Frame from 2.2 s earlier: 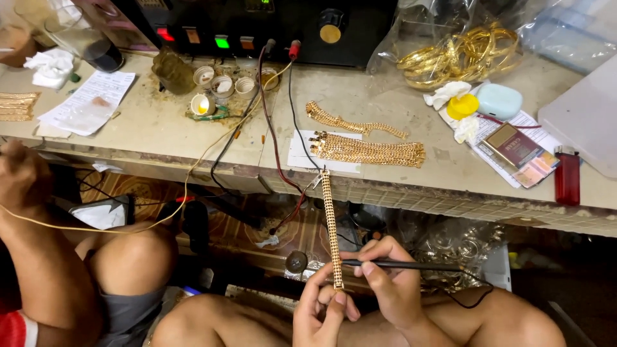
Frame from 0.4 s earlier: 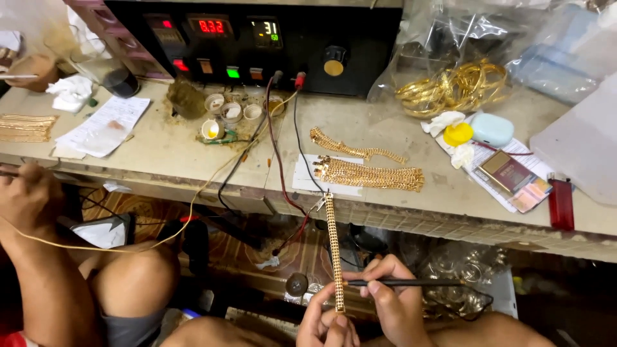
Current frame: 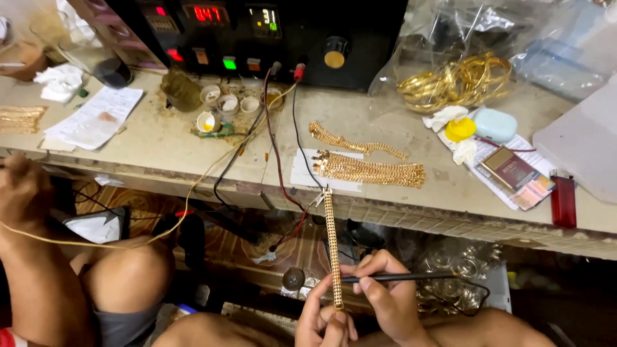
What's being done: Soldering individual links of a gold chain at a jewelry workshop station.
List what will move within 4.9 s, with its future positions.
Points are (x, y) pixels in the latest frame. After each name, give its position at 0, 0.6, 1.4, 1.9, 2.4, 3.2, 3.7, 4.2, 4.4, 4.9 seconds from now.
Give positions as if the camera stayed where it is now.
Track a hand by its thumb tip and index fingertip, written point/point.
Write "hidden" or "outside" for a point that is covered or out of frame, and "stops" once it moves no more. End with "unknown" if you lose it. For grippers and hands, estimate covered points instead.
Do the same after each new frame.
black wired electrode pen: (398, 277) (405, 279) (406, 279) (406, 274) (406, 273) (409, 272) (407, 268) (406, 268) (406, 268) (405, 263)
left hand: (344, 309)/(337, 273) (351, 312)/(341, 274) (352, 312)/(342, 275) (356, 310)/(342, 270) (353, 313)/(342, 271) (353, 315)/(343, 271) (352, 317)/(342, 265) (352, 317)/(342, 265) (353, 317)/(343, 264) (353, 321)/(341, 260)
right hand: (362, 277)/(360, 279) (368, 278)/(367, 281) (372, 278)/(371, 279) (370, 273)/(369, 274) (372, 273)/(371, 274) (376, 271)/(374, 273) (371, 265)/(368, 268) (372, 266)/(369, 268) (373, 266)/(372, 267) (373, 259)/(372, 261)

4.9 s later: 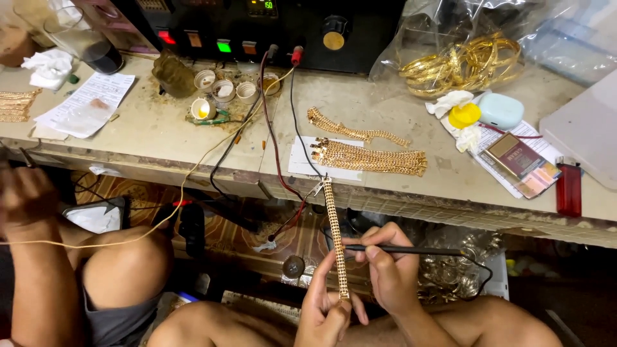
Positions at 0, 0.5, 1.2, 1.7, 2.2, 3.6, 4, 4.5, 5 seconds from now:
black wired electrode pen: (401, 250) (401, 249) (402, 248) (401, 246) (399, 245) (398, 240) stops
left hand: (348, 307)/(336, 246) (354, 296)/(337, 245) (349, 305)/(338, 245) stops
right hand: (369, 246)/(367, 248) (365, 247)/(364, 248) (367, 247)/(366, 248) (365, 243)/(364, 245) (364, 242)/(364, 242) (363, 237)/(362, 238) (362, 238)/(362, 238) (365, 238)/(364, 239) (362, 233)/(360, 233)

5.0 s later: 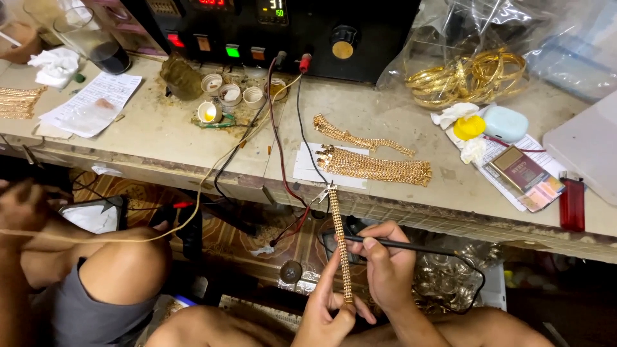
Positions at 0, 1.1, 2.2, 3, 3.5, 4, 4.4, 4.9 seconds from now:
right hand: (367, 240)/(366, 239) (369, 241)/(367, 241) (368, 237)/(366, 233) (363, 233)/(361, 227) (363, 233)/(361, 228) (367, 231)/(364, 228) (368, 232)/(366, 228) (360, 230)/(358, 223)

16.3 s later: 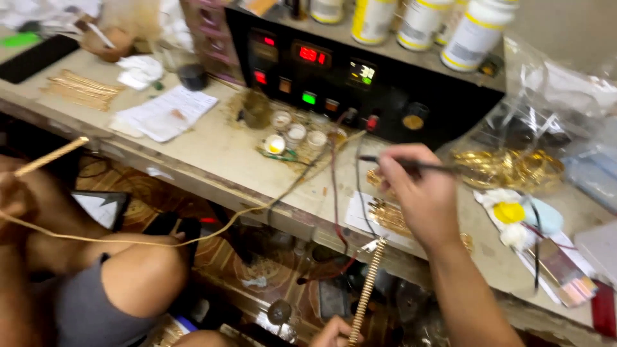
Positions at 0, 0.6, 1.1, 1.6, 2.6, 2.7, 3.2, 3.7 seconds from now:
black wired electrode pen: (410, 165) (299, 126) (398, 138) (444, 260) (440, 260) stops
gold link bracelet: hidden (389, 287) (378, 291) (358, 292) stops
right hand: (383, 163)/(383, 159) (276, 139)/(282, 140) (357, 135)/(355, 122) (399, 256)/(401, 256) (396, 253)/(396, 251) (394, 254)/(395, 250) (396, 254)/(397, 254) (395, 256)/(397, 255)

